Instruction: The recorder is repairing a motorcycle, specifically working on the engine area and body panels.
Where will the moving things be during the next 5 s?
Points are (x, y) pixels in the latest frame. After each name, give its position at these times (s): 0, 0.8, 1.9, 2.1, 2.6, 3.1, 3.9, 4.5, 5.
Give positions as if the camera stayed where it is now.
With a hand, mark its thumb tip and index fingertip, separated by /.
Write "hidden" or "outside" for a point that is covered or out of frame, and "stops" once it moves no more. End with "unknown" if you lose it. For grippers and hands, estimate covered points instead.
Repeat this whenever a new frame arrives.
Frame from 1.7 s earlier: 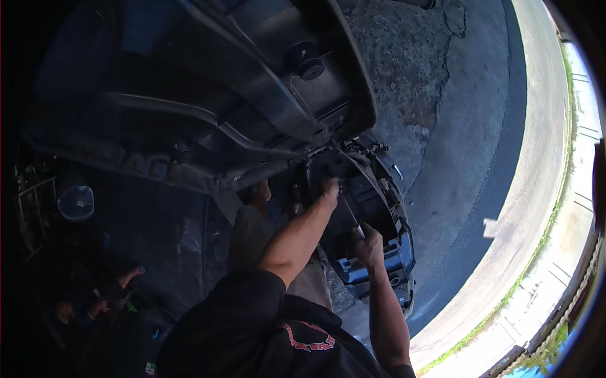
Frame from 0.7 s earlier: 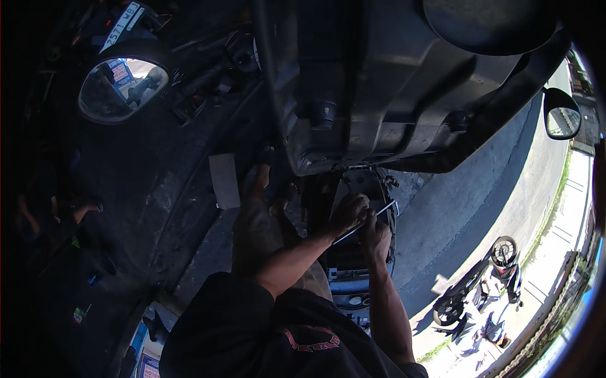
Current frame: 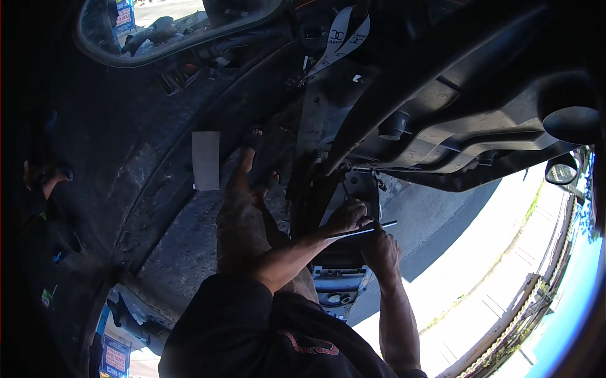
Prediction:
metal T-handle socket wrench: (363, 229) (361, 229) (357, 222) (358, 225) (353, 211) (354, 211) (408, 308) (401, 284) (406, 276)
left hand: (370, 220)/(362, 216) (369, 215)/(362, 212) (371, 208)/(362, 208) (372, 209)/(365, 208) (361, 198)/(356, 195) (355, 192)/(351, 197) (320, 219)/(323, 206) (248, 170)/(241, 160) (220, 168)/(217, 164)
right hand: (371, 235)/(373, 223) (375, 225)/(374, 213) (386, 227)/(386, 217) (366, 227)/(367, 209) (350, 211)/(362, 197) (351, 213)/(359, 208) (385, 303)/(388, 295) (386, 286)/(385, 282) (398, 275)/(395, 272)

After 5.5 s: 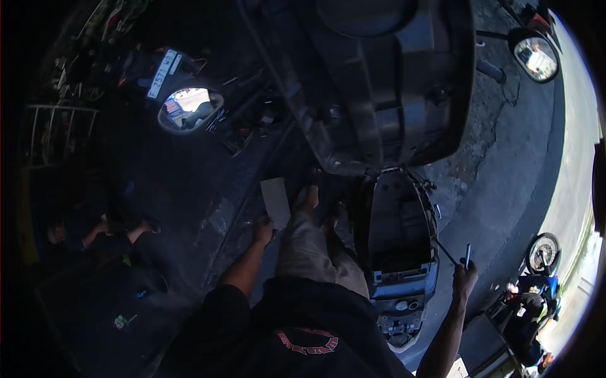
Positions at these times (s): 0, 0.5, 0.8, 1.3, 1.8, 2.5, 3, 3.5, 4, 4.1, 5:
metal T-handle socket wrench: (454, 261) (442, 272) (358, 261) (218, 146) (228, 136) (227, 131) stops
left hand: (272, 219)/(270, 220) (270, 205)/(271, 207) (226, 203)/(247, 215) (221, 182)/(226, 191) (230, 187)/(233, 190) (238, 175)/(238, 176) (238, 176)/(239, 177) (239, 176)/(240, 177) (241, 175)/(241, 175) (242, 174)/(242, 174) (235, 170)/(238, 173)
right hand: (461, 267)/(462, 260) (454, 272)/(455, 268) (382, 261)/(385, 259) (235, 158)/(240, 163) (239, 145)/(241, 149) (269, 102)/(273, 100) (278, 99)/(279, 96) (279, 99)/(283, 100) (279, 91)/(282, 94) (280, 93)/(284, 95) (266, 99)/(271, 100)

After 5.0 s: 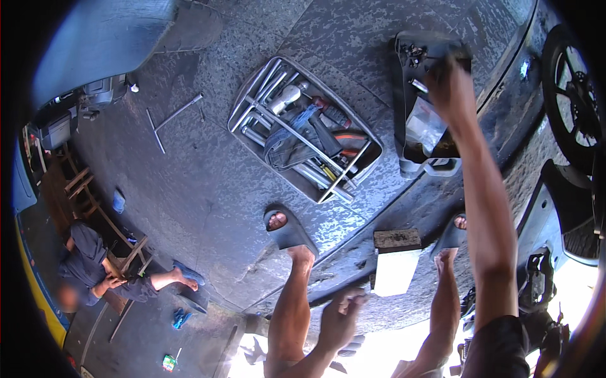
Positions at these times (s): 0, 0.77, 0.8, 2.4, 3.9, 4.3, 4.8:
red and black handled screwdriver: (330, 112) (329, 101) (329, 100) hidden (489, 376) (493, 360) (495, 357)
left hand: (361, 296)/(363, 291) (325, 296)/(332, 299) (327, 297)/(334, 298) outside (504, 354)/(497, 359) (505, 334)/(503, 338) (506, 331)/(505, 334)
right hand: (429, 74)/(437, 76) (331, 114)/(332, 107) (330, 114)/(333, 107) unknown

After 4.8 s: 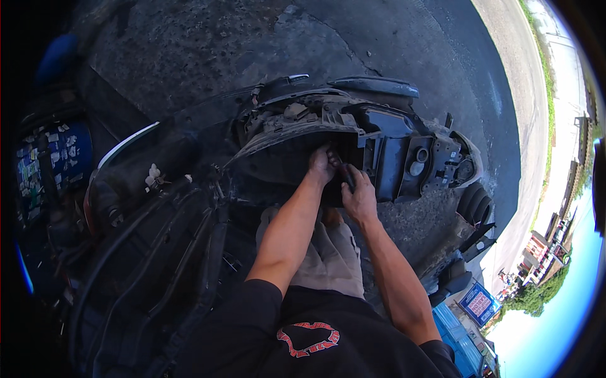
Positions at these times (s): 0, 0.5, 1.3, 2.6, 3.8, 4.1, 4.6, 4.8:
red and black handled screwdriver: (346, 174) (348, 173) (344, 163) (347, 158) (346, 173) (333, 191) (310, 182) (307, 188)
left hand: (330, 141)/(333, 144) (329, 140)/(331, 145) (335, 144)/(341, 148) (324, 140)/(323, 146) (316, 162)/(325, 168) (315, 169)/(309, 180) (289, 160)/(298, 163) (283, 162)/(291, 165)
right hand: (347, 185)/(352, 165) (349, 183)/(353, 163) (343, 172)/(357, 161) (350, 159)/(360, 151) (346, 179)/(356, 173) (332, 202)/(343, 192) (303, 198)/(312, 185) (302, 201)/(313, 189)

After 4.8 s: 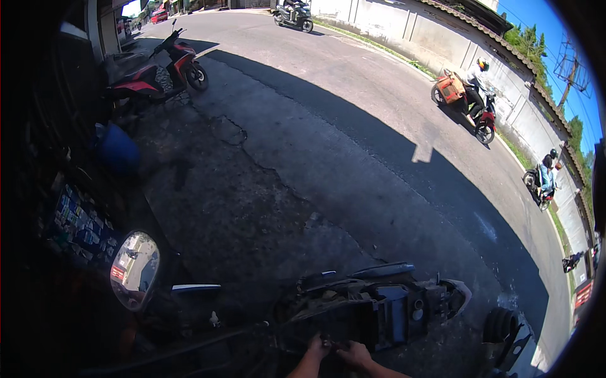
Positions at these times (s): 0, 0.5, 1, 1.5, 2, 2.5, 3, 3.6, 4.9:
red and black handled screwdriver: (338, 346) (334, 347) (326, 338) (324, 337) (321, 336) (320, 334) (322, 334) (323, 331) (340, 338)
right hand: (336, 351)/(343, 345) (334, 353)/(339, 342) (327, 345)/(331, 334) (324, 343)/(330, 334) (322, 339)/(330, 334) (322, 337)/(334, 334) (327, 334)/(324, 336) (324, 333)/(326, 334) (366, 351)/(368, 345)

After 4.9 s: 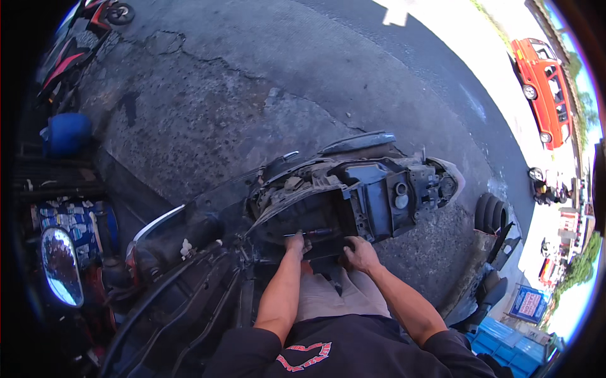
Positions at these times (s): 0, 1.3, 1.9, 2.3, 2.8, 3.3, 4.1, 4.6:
small black electrical module with connector: hidden hidden hidden hidden hidden (279, 168) (274, 178) (283, 201)
left hand: (299, 230)/(304, 235) (409, 143)/(390, 141) (394, 167)/(381, 189) (394, 179)/(392, 200) (399, 191)/(409, 202) (410, 193)/(415, 200) (420, 189)/(428, 189) (288, 178)/(299, 184)
right hand: (347, 249)/(349, 239) (482, 201)/(481, 204) (439, 58)/(439, 60) (343, 21)/(339, 22) (266, 40)/(268, 39) (229, 148)/(229, 165) (268, 171)/(272, 181) (273, 192)/(270, 202)

